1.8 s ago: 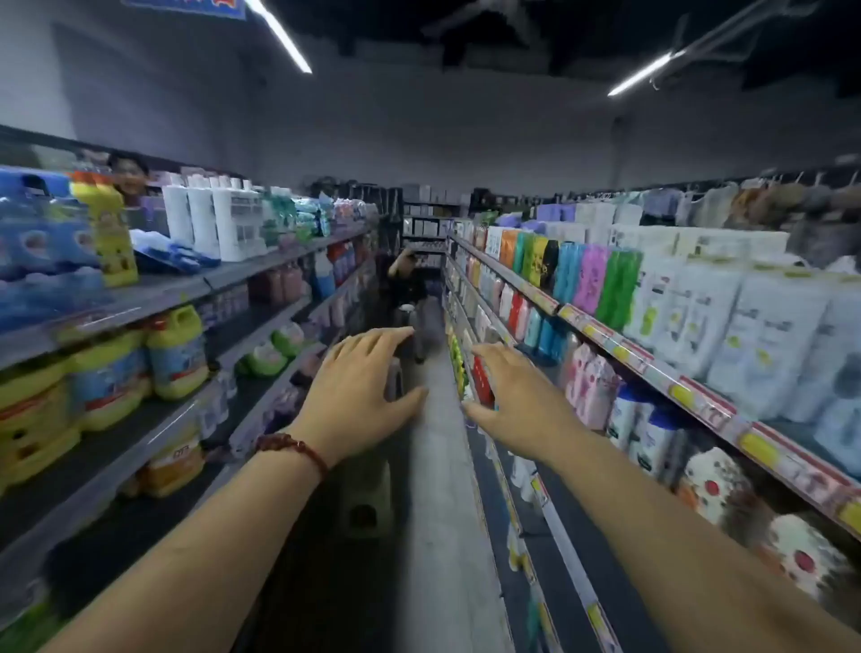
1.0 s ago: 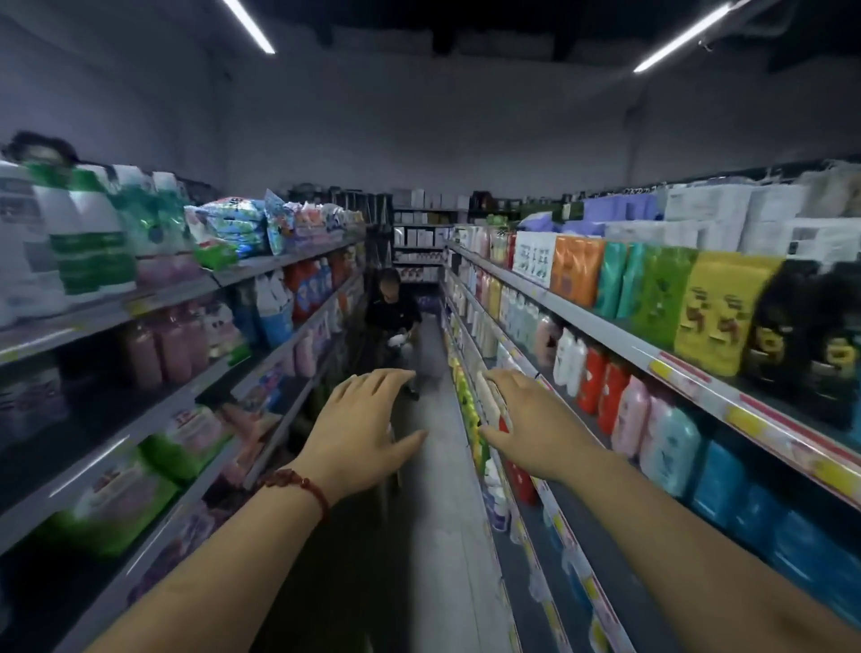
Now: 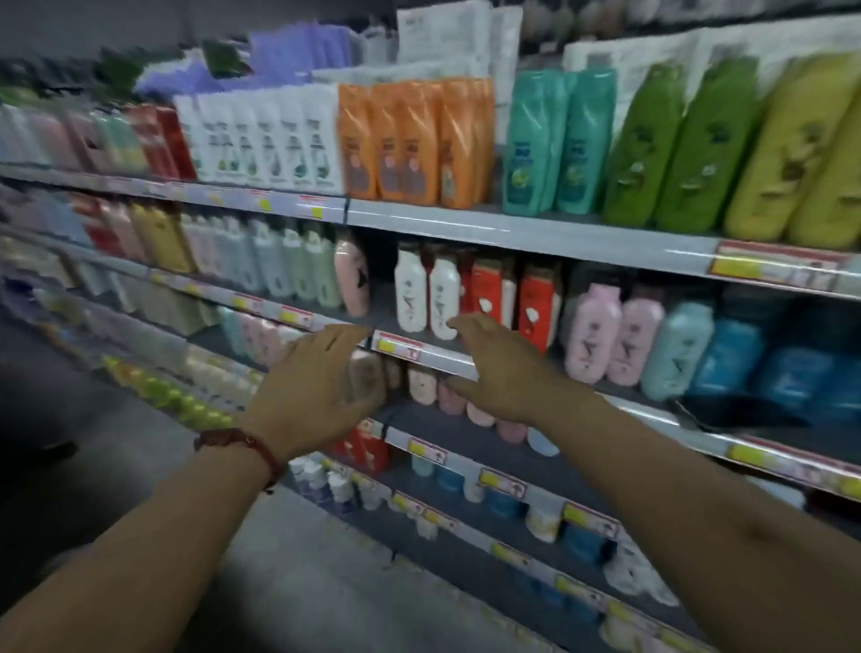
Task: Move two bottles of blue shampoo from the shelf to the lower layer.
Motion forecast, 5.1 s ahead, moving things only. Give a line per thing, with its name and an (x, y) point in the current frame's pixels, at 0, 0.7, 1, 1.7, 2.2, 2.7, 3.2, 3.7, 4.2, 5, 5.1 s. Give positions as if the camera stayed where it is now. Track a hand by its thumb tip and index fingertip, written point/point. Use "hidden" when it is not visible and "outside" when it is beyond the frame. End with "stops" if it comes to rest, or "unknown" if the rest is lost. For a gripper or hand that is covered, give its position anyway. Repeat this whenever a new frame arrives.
blue SLEK shampoo bottle with green strip: hidden hidden (448, 481) (448, 481) (448, 481) (448, 481) (448, 481) (448, 481) (450, 477) (444, 502) (441, 508)
blue SLEK shampoo bottle with purple strip: hidden hidden (498, 501) (498, 501) (498, 501) (498, 501) (498, 501) (498, 501) (495, 496) (483, 523) (481, 529)
left hand: (383, 390)/(370, 336) (525, 397)/(515, 345) (509, 419)/(514, 372) (482, 509)/(487, 460) (448, 568)/(448, 523) (464, 569)/(464, 529) (456, 524)/(452, 497) (452, 489)/(441, 473) (461, 483)/(444, 467) (452, 509)/(446, 481) (448, 513)/(444, 487)
right hand: (448, 380)/(450, 320) (557, 398)/(562, 345) (544, 416)/(558, 371) (505, 513)/(517, 474) (475, 566)/(489, 524) (479, 562)/(495, 530) (489, 534)/(508, 514) (493, 508)/(514, 498) (485, 504)/(506, 497) (483, 523)/(494, 510) (481, 532)/(490, 518)

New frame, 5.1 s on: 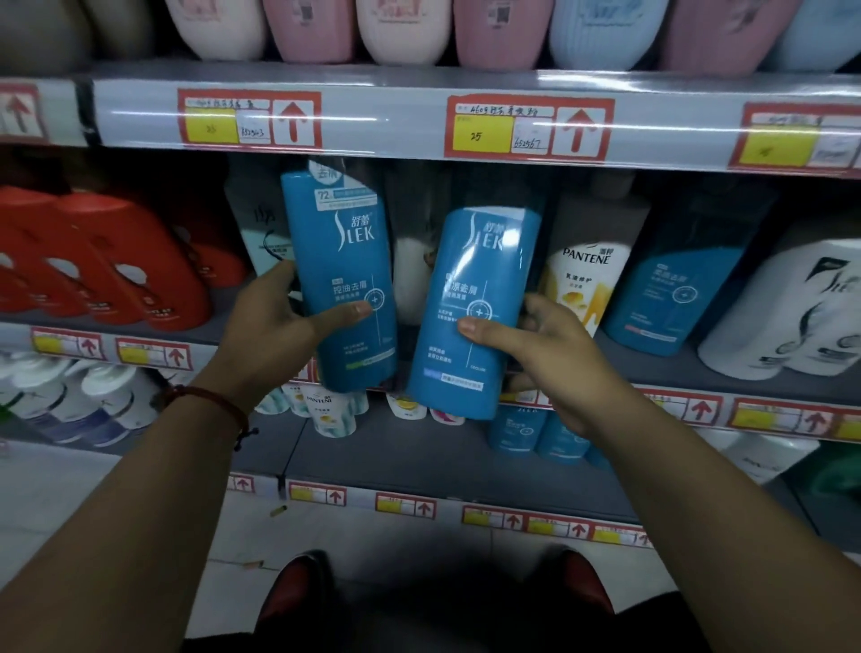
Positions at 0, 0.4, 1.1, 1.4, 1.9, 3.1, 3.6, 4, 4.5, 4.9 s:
blue SLEK shampoo bottle with green strip: (339, 276) (320, 342) (370, 318) (391, 365) (465, 513) (531, 446) stops
blue SLEK shampoo bottle with purple strip: (472, 308) (513, 403) (510, 390) (509, 400) (593, 496) (591, 454) (590, 453) stops
left hand: (367, 305)/(341, 268) (321, 339)/(325, 317) (379, 323)/(367, 314) (398, 390)/(382, 350) (463, 550)/(450, 488) (523, 474)/(513, 428) (528, 479)/(507, 470) (543, 463)/(506, 445) (544, 465)/(514, 446) (541, 487)/(518, 464)
right hand: (468, 328)/(477, 302) (496, 445)/(502, 383) (497, 434)/(507, 374) (494, 453)/(504, 381) (589, 553)/(585, 478) (591, 489)/(593, 449) (574, 491)/(590, 468) (569, 482)/(585, 462) (567, 477)/(588, 456) (571, 487)/(593, 460)

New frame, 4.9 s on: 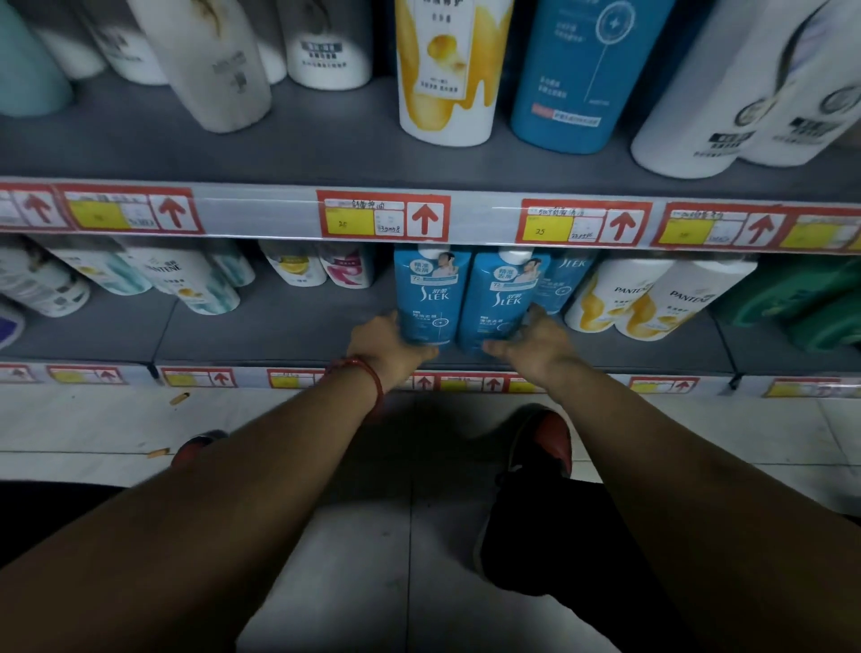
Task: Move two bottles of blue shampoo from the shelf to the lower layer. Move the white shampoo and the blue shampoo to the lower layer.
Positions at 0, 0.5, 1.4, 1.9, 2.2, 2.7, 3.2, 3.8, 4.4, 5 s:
white and yellow Pantene pump bottle: (451, 57) (451, 57) (435, 28) (395, 39) (359, 136) (386, 324) (453, 364) (466, 359) (448, 366) (404, 357)
blue SLEK shampoo bottle with pink strip: (587, 65) (587, 65) (583, 3) (580, 14) (570, 122) (597, 343) (624, 373) (602, 306) (575, 304) (570, 301)
left hand: (442, 344)/(420, 322) (474, 279)/(435, 253) (483, 39)/(422, 12) (436, 41)/(396, 0) (393, 158)/(367, 108) (423, 384)/(384, 316) (480, 408)/(447, 358) (489, 400)/(464, 350) (470, 406)/(443, 355) (424, 396)/(396, 349)
right hand: (479, 341)/(509, 310) (522, 265)/(545, 245) (547, 29)/(637, 5) (551, 0)/outside (554, 153)/(605, 106) (569, 418)/(582, 341) (613, 426)/(614, 378) (598, 348)/(591, 310) (567, 348)/(562, 325) (537, 346)/(543, 339)

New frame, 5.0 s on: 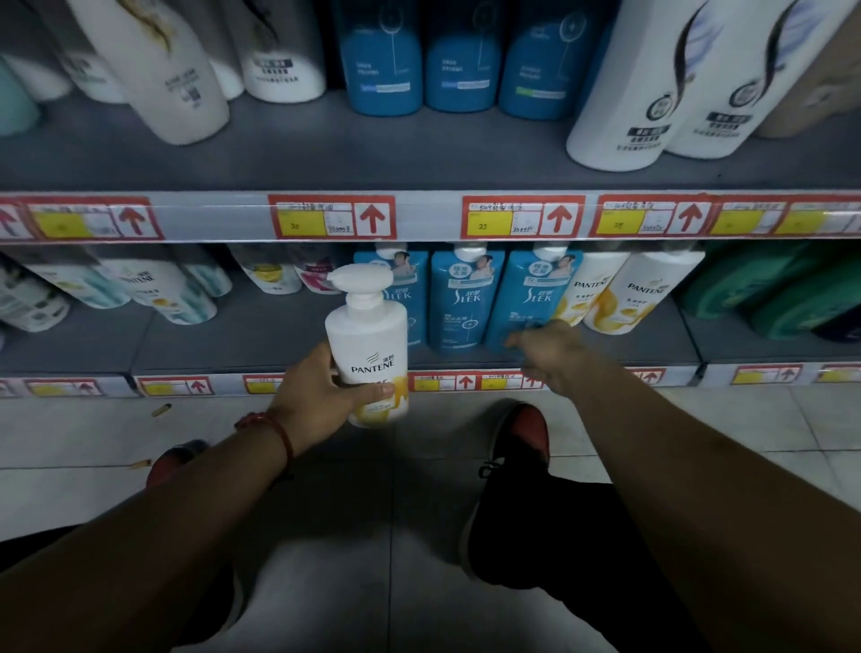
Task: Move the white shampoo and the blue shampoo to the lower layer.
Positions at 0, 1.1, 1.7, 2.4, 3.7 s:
white and yellow Pantene pump bottle: (369, 355) (87, 324) (107, 307) (115, 300) (115, 300)
white bottle with blue pump and yellow label: (268, 269) (268, 269) (268, 269) (268, 269) (220, 311)
white bottle with blue pump and pink label: (318, 269) (318, 269) (318, 269) (318, 269) (293, 321)
left hand: (388, 392)/(363, 349) (147, 350)/(129, 324) (165, 321)/(133, 310) (205, 349)/(202, 365) (243, 334)/(208, 287)
right hand: (503, 342)/(510, 335) (281, 357)/(282, 342) (297, 356)/(294, 345) (288, 313)/(325, 295) (277, 353)/(299, 303)

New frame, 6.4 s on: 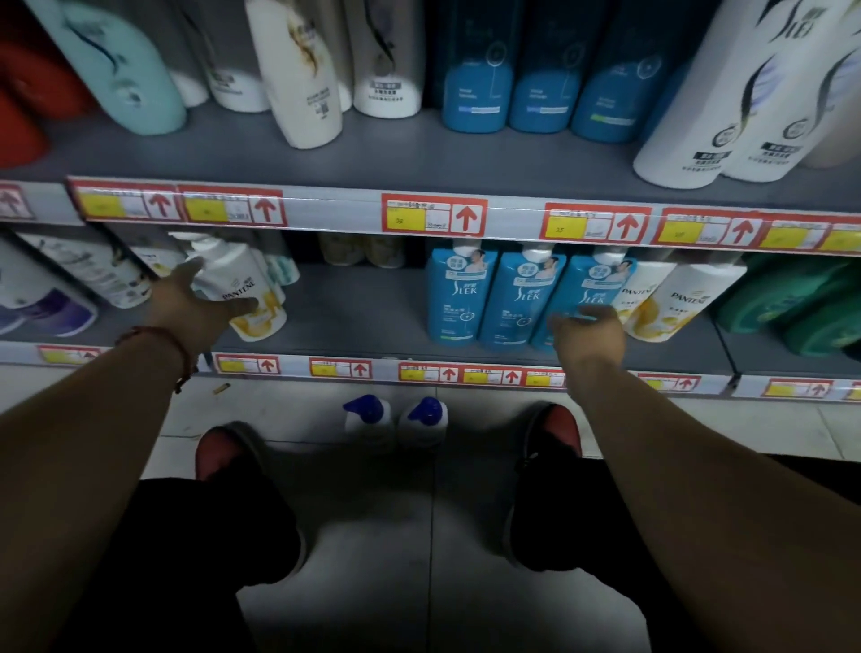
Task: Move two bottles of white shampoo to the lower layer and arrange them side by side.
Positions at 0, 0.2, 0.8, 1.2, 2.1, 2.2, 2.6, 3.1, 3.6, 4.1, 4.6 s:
white and yellow Pantene pump bottle: (241, 287) (235, 287) (282, 289) (467, 343) (489, 368) (473, 375) (374, 345) (272, 302) (288, 292) (298, 295) (316, 290)
white and yellow Pantene pump bottle: (640, 288) (640, 288) (640, 288) (640, 288) (641, 300) (645, 317) (560, 331) (375, 305) (365, 295) (379, 294) (391, 287)
left hand: (258, 298)/(206, 263) (250, 290)/(200, 263) (310, 304)/(277, 263) (485, 379)/(466, 321) (500, 391)/(481, 342) (485, 397)/(465, 348) (394, 359)/(357, 307) (293, 316)/(261, 274) (304, 292)/(285, 252) (320, 308)/(307, 274) (316, 334)/(306, 309)
right hand: (549, 311)/(576, 305) (481, 307)/(505, 301) (433, 315)/(450, 309) (594, 317)/(606, 311) (647, 281)/(676, 275) (660, 293)/(692, 292) (567, 299)/(598, 280) (357, 287)/(396, 270) (327, 261)/(376, 255) (349, 314)/(383, 298) (352, 318)/(381, 302)

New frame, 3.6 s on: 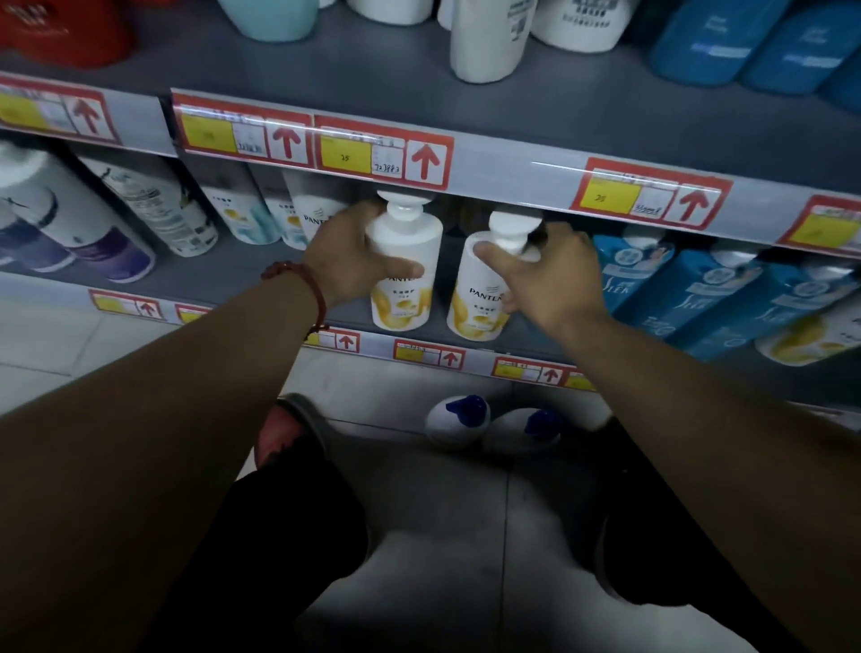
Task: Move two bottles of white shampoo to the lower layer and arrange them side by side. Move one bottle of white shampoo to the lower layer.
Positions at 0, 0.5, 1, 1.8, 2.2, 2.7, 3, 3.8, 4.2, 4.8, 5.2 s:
white and yellow Pantene pump bottle: (402, 267) (411, 271) (417, 263) (431, 223) (427, 216) (430, 208) (431, 210) (431, 232) stops
white and yellow Pantene pump bottle: (490, 280) (493, 278) (498, 268) (493, 228) (492, 219) (484, 218) (483, 221) (488, 241) stops
left hand: (423, 270)/(398, 216) (437, 291)/(416, 244) (411, 315)/(399, 284) (418, 267)/(407, 248) (436, 251)/(429, 258) (444, 229)/(428, 254) (438, 241)/(432, 253) (464, 310)/(446, 290) (525, 409)/(507, 345) (739, 426)/(711, 381) (809, 345)/(827, 333)
right hand: (474, 238)/(513, 233) (469, 300)/(501, 283) (455, 302)/(486, 285) (461, 249)/(476, 251) (480, 243)/(484, 254) (467, 229)/(489, 239) (462, 225)/(487, 238) (482, 300)/(496, 258) (566, 396)/(573, 344) (764, 400)/(782, 388) outside

